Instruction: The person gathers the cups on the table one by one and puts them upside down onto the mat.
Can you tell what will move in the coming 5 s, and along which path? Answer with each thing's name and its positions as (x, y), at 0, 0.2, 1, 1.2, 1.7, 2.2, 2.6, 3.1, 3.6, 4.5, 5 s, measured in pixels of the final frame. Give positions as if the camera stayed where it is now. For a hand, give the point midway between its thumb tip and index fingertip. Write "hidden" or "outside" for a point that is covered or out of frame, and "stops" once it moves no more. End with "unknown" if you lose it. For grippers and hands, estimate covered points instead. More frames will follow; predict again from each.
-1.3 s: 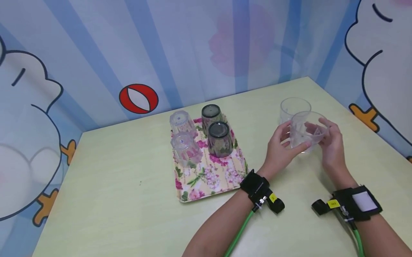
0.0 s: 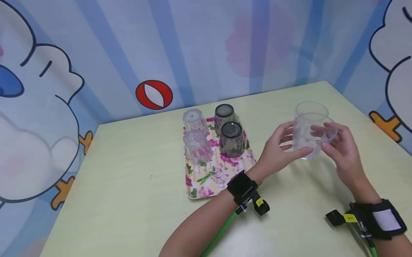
clear plastic cup: (312, 136) (309, 137) (297, 142) (290, 144) (275, 151) (260, 155) (249, 157) (235, 159) (225, 163) (209, 163) (207, 165)
left hand: (295, 135) (292, 137) (278, 144) (273, 145) (258, 152) (243, 156) (234, 158) (221, 160) (211, 163) (198, 162) (206, 168)
right hand: (313, 133) (310, 136) (297, 143) (292, 145) (277, 153) (261, 155) (250, 156) (237, 158) (227, 161) (210, 160) (207, 162)

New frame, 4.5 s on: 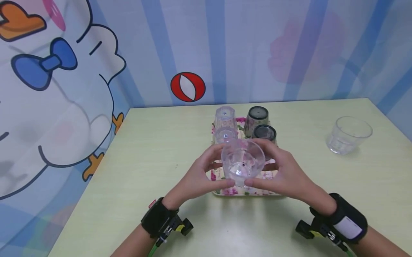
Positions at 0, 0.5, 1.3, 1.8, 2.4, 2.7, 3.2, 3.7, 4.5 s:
left hand: (231, 159) (236, 166) (233, 162) (230, 158) (224, 152) (221, 148) (217, 145) (218, 145) (220, 152)
right hand: (244, 159) (240, 160) (250, 157) (254, 158) (256, 160) (253, 161) (249, 163) (248, 164) (246, 159)

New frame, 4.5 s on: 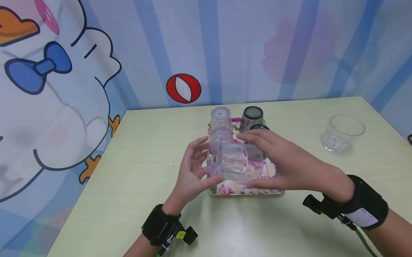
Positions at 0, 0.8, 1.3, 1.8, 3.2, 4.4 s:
clear plastic cup: (236, 161) (236, 165) (234, 162) (225, 159) stops
left hand: (214, 152) (219, 159) (215, 152) (209, 147) (219, 151) (217, 151)
right hand: (239, 159) (234, 164) (230, 159) (225, 159) (230, 158) (231, 151)

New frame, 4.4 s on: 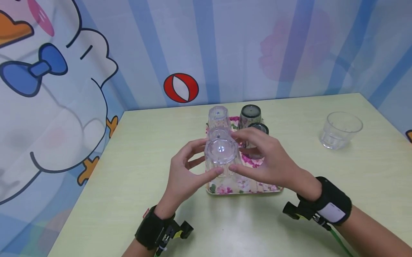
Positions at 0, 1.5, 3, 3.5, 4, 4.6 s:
clear plastic cup: (222, 156) (220, 164) (220, 169) stops
left hand: (215, 151) (213, 159) (214, 162) stops
right hand: (228, 151) (223, 157) (223, 159) stops

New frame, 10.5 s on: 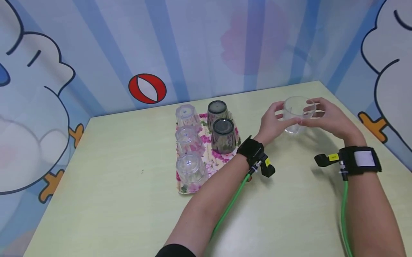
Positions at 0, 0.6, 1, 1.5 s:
clear plastic cup: (298, 115) (295, 112) (293, 108) (288, 103)
left hand: (285, 112) (282, 110) (280, 104) (273, 99)
right hand: (294, 112) (292, 110) (290, 105) (289, 102)

